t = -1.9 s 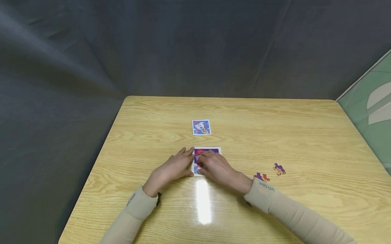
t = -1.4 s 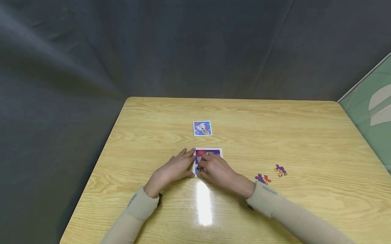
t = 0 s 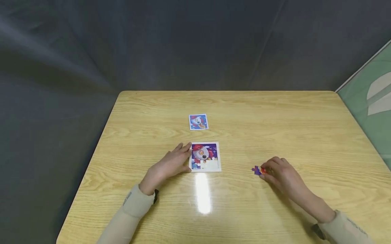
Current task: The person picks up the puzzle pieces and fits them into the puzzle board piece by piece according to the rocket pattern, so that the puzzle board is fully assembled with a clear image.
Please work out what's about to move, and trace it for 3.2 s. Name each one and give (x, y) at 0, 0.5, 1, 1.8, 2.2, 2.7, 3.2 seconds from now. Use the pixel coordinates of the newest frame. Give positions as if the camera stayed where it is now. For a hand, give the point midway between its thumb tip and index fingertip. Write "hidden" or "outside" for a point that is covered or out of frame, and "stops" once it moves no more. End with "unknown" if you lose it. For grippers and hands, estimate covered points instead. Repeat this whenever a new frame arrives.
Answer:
purple and red puzzle piece: (259, 170) (239, 166) (207, 164) (204, 164) stops
right hand: (266, 174) (246, 168) (214, 166) (211, 166) (211, 167) (250, 150) (281, 165)

